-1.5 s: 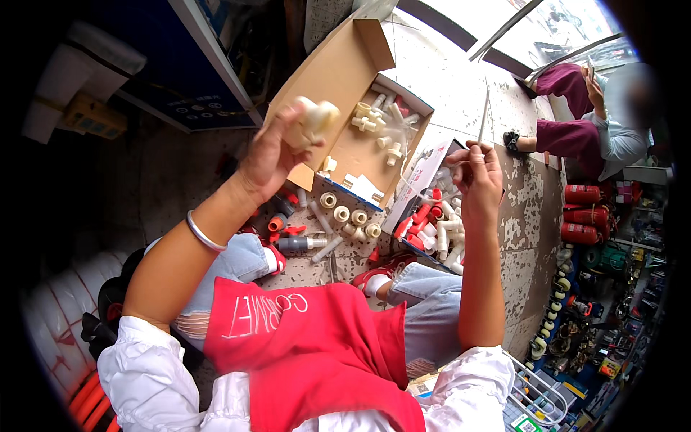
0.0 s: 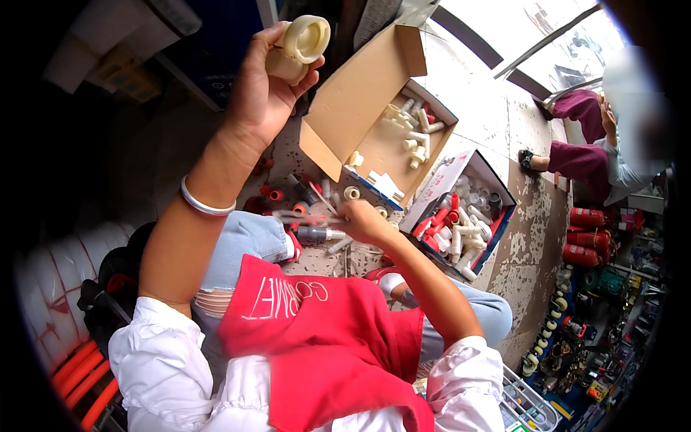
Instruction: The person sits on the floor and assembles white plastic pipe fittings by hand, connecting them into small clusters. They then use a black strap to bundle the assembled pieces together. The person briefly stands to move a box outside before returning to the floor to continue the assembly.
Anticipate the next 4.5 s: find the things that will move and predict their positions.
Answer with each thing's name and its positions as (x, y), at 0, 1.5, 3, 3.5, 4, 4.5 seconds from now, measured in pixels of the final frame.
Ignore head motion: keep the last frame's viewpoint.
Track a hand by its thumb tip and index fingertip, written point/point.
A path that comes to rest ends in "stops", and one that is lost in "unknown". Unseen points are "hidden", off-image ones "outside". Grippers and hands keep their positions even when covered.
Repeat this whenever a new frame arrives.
cream threaded tank connector: (298, 49) (403, 197) (372, 224) hidden hidden hidden
left hand: (279, 29)/(299, 31) (390, 164)/(393, 182) (381, 164)/(372, 146) (374, 171)/(372, 150) (374, 173)/(372, 154) (376, 174)/(376, 155)
right hand: (332, 222)/(344, 221) (406, 222)/(422, 191) (377, 227)/(382, 217) (341, 229)/(347, 225) (355, 216)/(366, 214) (360, 202)/(366, 203)

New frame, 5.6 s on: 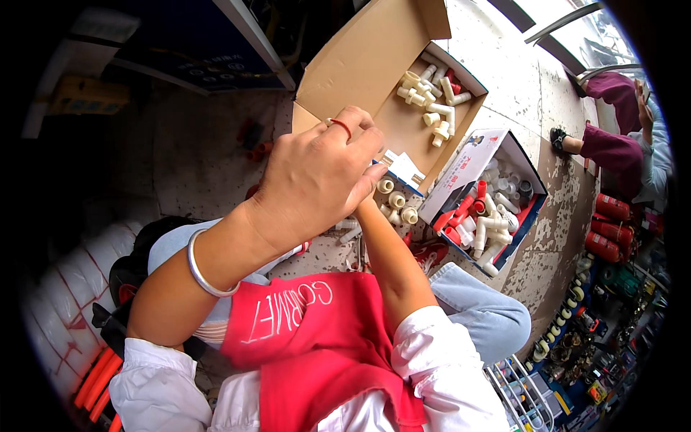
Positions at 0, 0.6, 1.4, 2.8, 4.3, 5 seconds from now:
cream threaded tank connector: hidden hidden (428, 144) (413, 126) hidden hidden
cream threaded tank connector: hidden hidden hidden hidden (415, 138) (431, 164)
left hand: (374, 169)/(370, 147) (373, 166)/(367, 147) (366, 169)/(362, 150) (354, 180)/(355, 156) (362, 187)/(366, 165) (424, 183)/(419, 170)
right hand: (349, 168)/(352, 163) (371, 185)/(381, 176) (417, 149)/(430, 143) (409, 131)/(418, 128) (420, 123)/(436, 129) (437, 184)/(434, 137)

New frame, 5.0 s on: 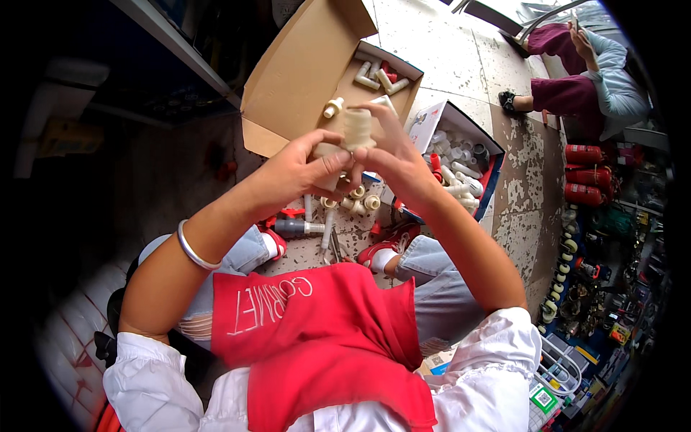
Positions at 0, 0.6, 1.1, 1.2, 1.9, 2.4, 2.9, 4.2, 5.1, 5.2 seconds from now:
cream threaded tank connector: (352, 134) (358, 203) (357, 213) (358, 217) (359, 232) (355, 260) (358, 265) (342, 220) stops
left hand: (345, 149)/(348, 145) (360, 232)/(368, 185) (350, 233)/(363, 198) (350, 236)/(365, 204) (358, 259)/(369, 219) (359, 288)/(361, 260) (371, 290)/(359, 258) (276, 164)/(268, 139) (268, 133)/(259, 115) (266, 132)/(256, 114)
right hand: (356, 146)/(353, 113) (378, 210)/(381, 176) (370, 228)/(373, 201) (370, 235)/(377, 209) (357, 248)/(371, 218) (354, 266)/(380, 244) (362, 255)/(380, 249) (347, 216)/(359, 212) (351, 206)/(357, 205) (349, 203)/(356, 202)

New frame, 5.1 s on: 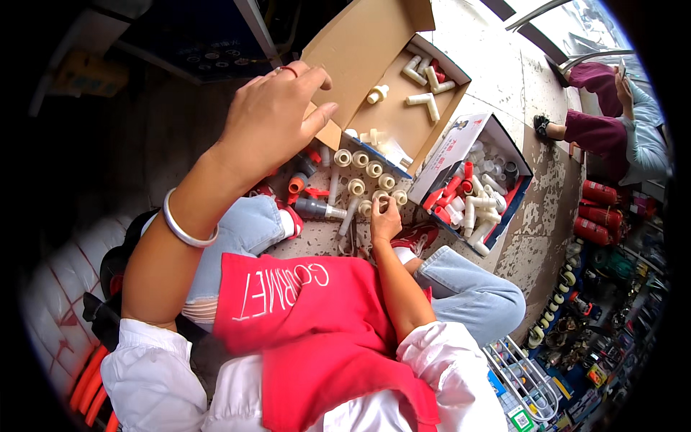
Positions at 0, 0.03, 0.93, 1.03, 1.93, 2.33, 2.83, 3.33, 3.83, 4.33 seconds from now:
cream threaded tank connector: (374, 137) (374, 137) (393, 139) (395, 140) (385, 103) (398, 167) (380, 202) (415, 191) (375, 190) (371, 189)
cream threaded tank connector: (377, 95) (377, 95) (377, 95) (377, 95) (376, 106) (375, 140) (379, 157) (420, 165) hidden hidden
left hand: (330, 105)/(321, 83) (327, 103)/(319, 81) (343, 133)/(342, 107) (340, 134)/(341, 107) (344, 141)/(348, 115) (364, 149)/(356, 138) (386, 140)/(361, 146) (363, 143)/(356, 107) (358, 140)/(353, 115) (357, 134)/(350, 111)
right hand: (376, 196)/(382, 196) (376, 193)/(382, 193) (394, 134)/(393, 130) (394, 134)/(393, 133) (380, 100)/(387, 97) (411, 134)/(377, 126) (399, 169)/(385, 167) (422, 176)/(416, 181) (374, 189)/(387, 191) (370, 188)/(384, 190)

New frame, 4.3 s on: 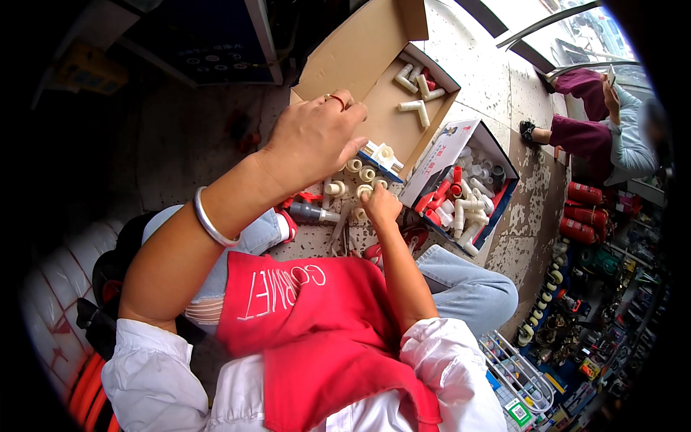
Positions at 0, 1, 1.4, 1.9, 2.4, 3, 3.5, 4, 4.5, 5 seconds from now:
red plastic pipe elbow: (429, 81) (429, 81) (429, 81) (429, 81) (429, 81) (429, 81) (429, 81) (429, 81) (429, 81) (419, 109)
white plastic pipe elbow: (417, 109) (417, 109) (417, 109) (417, 109) (417, 109) (417, 109) (417, 109) (387, 136) (382, 103) (408, 101)
bunch of white plastic pipe elbows: (417, 83) (417, 83) (417, 83) (413, 85) (397, 97) (496, 191) (483, 171) stops
left hand: (363, 140)/(356, 118) (357, 140)/(355, 118) (337, 147)/(338, 124) (357, 166)/(361, 139) (359, 173)/(369, 146) (380, 180)/(391, 159) (371, 179)/(380, 156) (349, 182)/(354, 155) (339, 183)/(346, 151) (351, 180)/(363, 151)
right hand: (364, 192)/(376, 194) (338, 202)/(342, 194) (386, 145)/(397, 135) (405, 98)/(410, 78) (392, 116)/(390, 102) (479, 206)/(492, 203) (502, 159)/(518, 160) (401, 137)/(404, 130) (383, 103)/(394, 97) (406, 101)/(410, 104)

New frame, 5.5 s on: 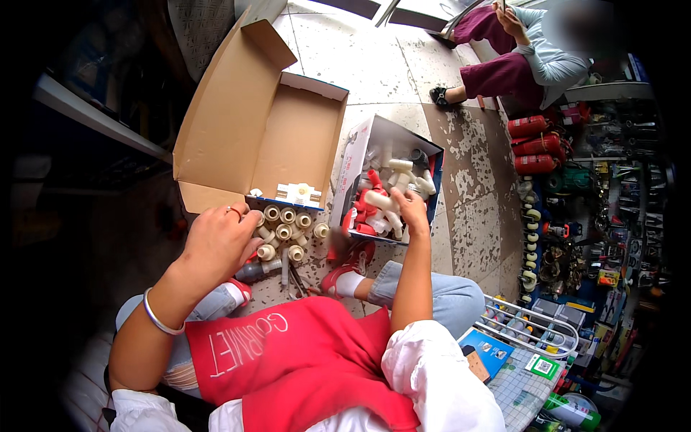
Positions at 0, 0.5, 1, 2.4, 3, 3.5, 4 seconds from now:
cardboard faucet box with blue lid: (261, 127) (261, 127) (261, 127) (261, 127) (261, 127) (269, 126) (294, 121)
cream threaded tank connector: (303, 192) (303, 192) (303, 192) (300, 253) (313, 257) (293, 255) (293, 255)
left hand: (253, 244)/(253, 221) (237, 233)/(227, 216) (241, 241)/(232, 222) (187, 184)/(176, 165) (184, 178)/(163, 157) (197, 183)/(188, 167) (251, 203)/(239, 181)
right hand: (394, 188)/(395, 195) (313, 190)/(320, 179) (258, 194)/(262, 188) (313, 240)/(299, 244) (318, 252)/(326, 250) (321, 199)/(330, 193) (316, 196)/(320, 190)

